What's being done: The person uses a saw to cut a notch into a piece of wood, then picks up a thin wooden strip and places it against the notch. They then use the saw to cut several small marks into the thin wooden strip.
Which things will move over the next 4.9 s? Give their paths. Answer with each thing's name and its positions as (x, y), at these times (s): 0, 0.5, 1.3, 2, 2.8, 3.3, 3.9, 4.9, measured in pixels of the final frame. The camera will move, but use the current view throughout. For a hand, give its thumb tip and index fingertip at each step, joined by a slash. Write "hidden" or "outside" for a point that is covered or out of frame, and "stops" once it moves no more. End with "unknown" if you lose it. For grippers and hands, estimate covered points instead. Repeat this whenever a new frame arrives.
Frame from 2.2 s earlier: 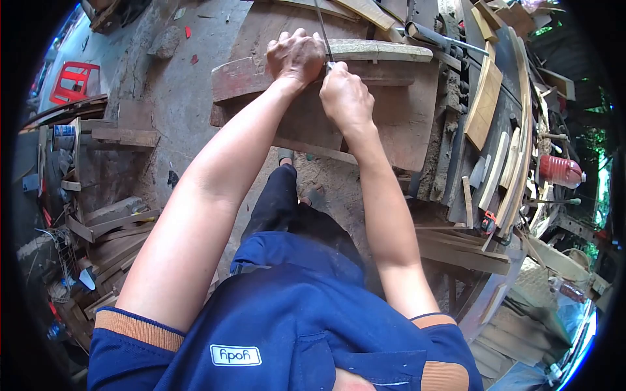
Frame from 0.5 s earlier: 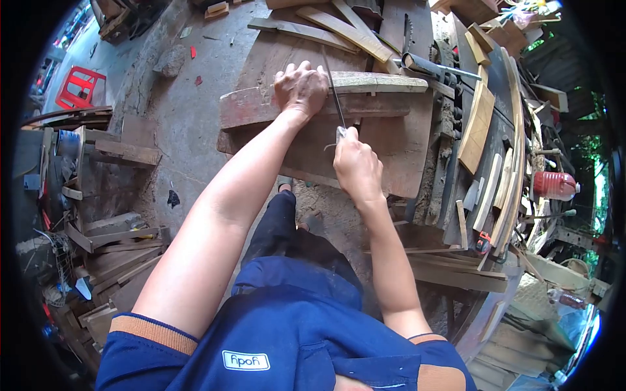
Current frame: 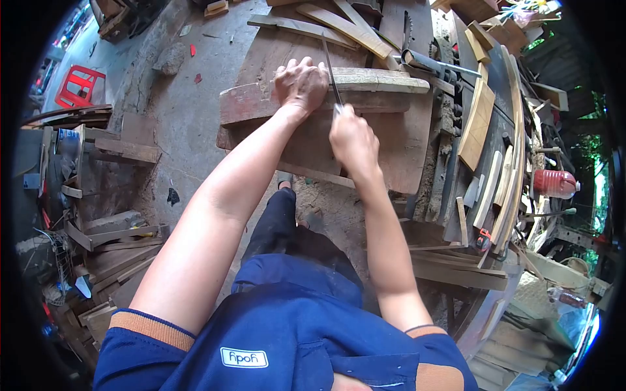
hand saw with white wrapped handle: (335, 88) (330, 69) (330, 69) (333, 76) (335, 81) (331, 72) (338, 94) (332, 75)
right hand: (342, 117)/(345, 120) (338, 99)/(341, 104) (339, 104)/(343, 106) (341, 103)/(344, 108) (343, 106)/(346, 111) (339, 103)/(342, 106) (343, 123)/(349, 127) (339, 106)/(342, 109)

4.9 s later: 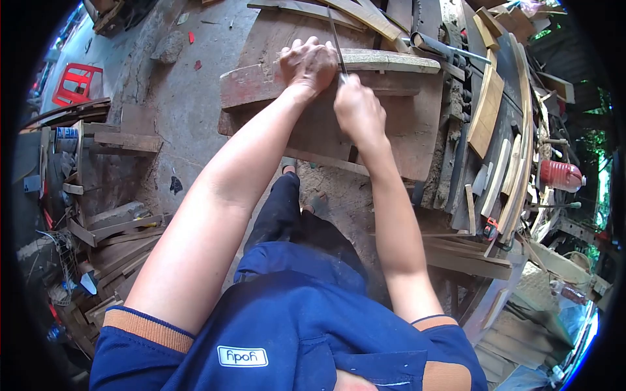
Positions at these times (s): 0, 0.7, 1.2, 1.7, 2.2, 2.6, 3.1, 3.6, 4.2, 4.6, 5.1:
hand saw with white wrapped handle: (339, 57) (337, 52) (342, 61) (347, 82) (347, 80) (350, 84) (339, 50) (341, 52) (349, 86) (352, 94) (350, 78)
right hand: (348, 89)/(351, 92) (348, 83)/(351, 85) (350, 94)/(352, 97) (354, 116)/(357, 121) (351, 111)/(356, 115) (354, 115)/(357, 118) (347, 81)/(349, 83) (347, 85)/(350, 86) (353, 119)/(358, 123) (355, 127)/(360, 131) (352, 111)/(356, 113)

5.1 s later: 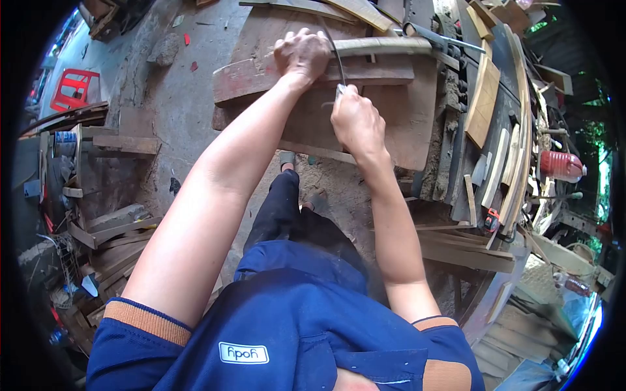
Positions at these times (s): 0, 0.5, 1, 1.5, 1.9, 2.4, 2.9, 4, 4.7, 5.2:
hand saw with white wrapped handle: (340, 68) (328, 40) (333, 55) (337, 73) (336, 67) (327, 54) (338, 84) (343, 90) (350, 103) (422, 77)
short pale wood piece: (354, 46) (357, 50) (357, 51) (357, 49) (356, 49) (361, 49) (359, 58) (359, 58) (356, 59) (370, 65)
left hand: (322, 33)/(310, 43) (322, 36)/(311, 47) (325, 36)/(312, 45) (326, 36)/(312, 45) (323, 35)/(311, 45) (324, 36)/(311, 46) (328, 37)/(316, 48) (331, 40)/(317, 51) (331, 44)/(319, 50) (342, 47)/(320, 50)
right hand: (344, 100)/(348, 103) (338, 72)/(342, 76) (343, 86)/(346, 90) (349, 102)/(352, 106) (346, 98)/(350, 99) (343, 84)/(347, 85) (360, 111)/(363, 113) (343, 103)/(350, 111) (348, 113)/(354, 120) (422, 94)/(429, 97)

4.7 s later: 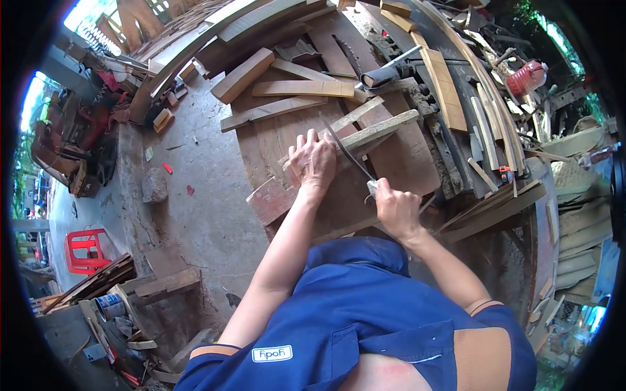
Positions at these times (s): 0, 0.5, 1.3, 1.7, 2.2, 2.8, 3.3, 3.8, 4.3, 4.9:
hand saw with white wrapped handle: (359, 167) (405, 112) (388, 104) (386, 93) (377, 90) (408, 124) (412, 141) (410, 150) (408, 168) (408, 168)
short pale wood piece: (353, 140) (358, 138) (330, 157) (330, 157) (329, 141) (293, 128) (293, 121) (290, 121) (286, 97) (451, 104)
tapered pointed wooden stick: hidden hidden hidden hidden hidden hidden hidden (510, 140) (510, 140) (518, 122)
left hand: (329, 138)/(322, 147) (340, 137)/(322, 147) (299, 178)/(289, 167) (298, 182)/(287, 175) (300, 178)/(284, 171) (268, 153)/(262, 141) (265, 147)/(259, 134) (259, 147)/(252, 135) (279, 150)/(265, 143) (459, 128)/(450, 128)
right hand: (377, 189)/(383, 190) (415, 140)/(420, 139) (390, 135)/(396, 128) (382, 125)/(390, 118) (385, 118)/(390, 115) (416, 145)/(413, 151) (415, 164)/(429, 155) (431, 177)/(445, 163) (521, 182)/(519, 185) (528, 174)/(525, 174)

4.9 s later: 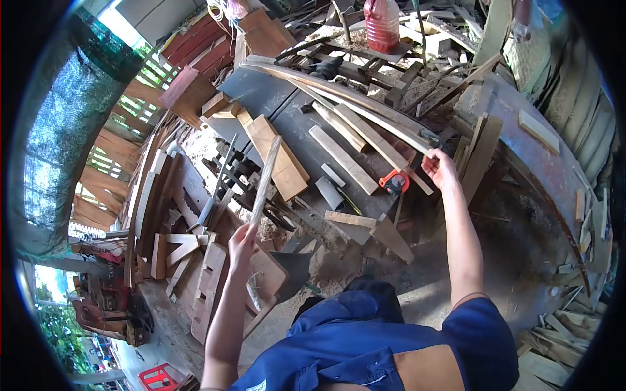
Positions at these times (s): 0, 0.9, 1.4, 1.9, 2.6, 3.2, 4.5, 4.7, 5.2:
hand saw with white wrapped handle: (251, 286) (251, 286) (251, 286) (251, 286) (242, 261) (238, 272) (249, 281) stops
short pale wood piece: (265, 184) (307, 140) stops
tapered pointed wooden stick: (360, 111) (300, 188) (209, 290) (203, 318) (193, 314) (194, 296) (324, 163) (337, 118) (343, 127)
long thin wooden strip with marks: hidden hidden hidden hidden hidden (255, 151) (372, 81) (392, 81) (287, 180)
left hand: (254, 226)/(256, 225) (275, 200)/(280, 177) (207, 302)/(204, 294) (192, 318)/(194, 315) (198, 321)/(192, 314) (195, 313)/(188, 309) (323, 172)/(321, 157) (332, 124)/(336, 107) (260, 161)/(270, 157)
right hand: (431, 149)/(429, 152) (411, 191)/(407, 186) (233, 231)/(248, 243) (210, 267)/(224, 267) (247, 287)/(250, 279) (244, 294)/(246, 281) (443, 169)/(446, 164) (450, 183)/(454, 178) (404, 214)/(402, 206)

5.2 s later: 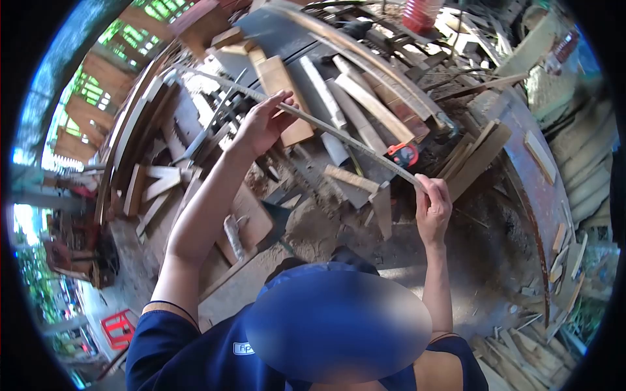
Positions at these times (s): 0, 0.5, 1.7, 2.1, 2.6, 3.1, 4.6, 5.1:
hand saw with white wrapped handle: (231, 225) (231, 225) (223, 202) (246, 194) (204, 210) (200, 214) (189, 202) (199, 212)
long thin wooden strip with marks: (308, 118) (169, 236) (159, 255) (163, 253) (164, 251) (165, 253) (173, 249) (173, 249)
left hand: (279, 93)/(288, 93) (154, 237)/(157, 227) (169, 269)/(175, 268) (171, 255)/(167, 250) (170, 255)/(168, 249) (185, 225)/(181, 218) (188, 218)/(184, 213) (188, 217)/(184, 213)
right hand: (420, 184)/(421, 175) (259, 202)/(261, 191) (232, 240)/(236, 229) (255, 226)/(250, 222) (208, 232)/(215, 227) (208, 237)/(211, 231) (202, 221)/(200, 211) (209, 229)/(210, 224)

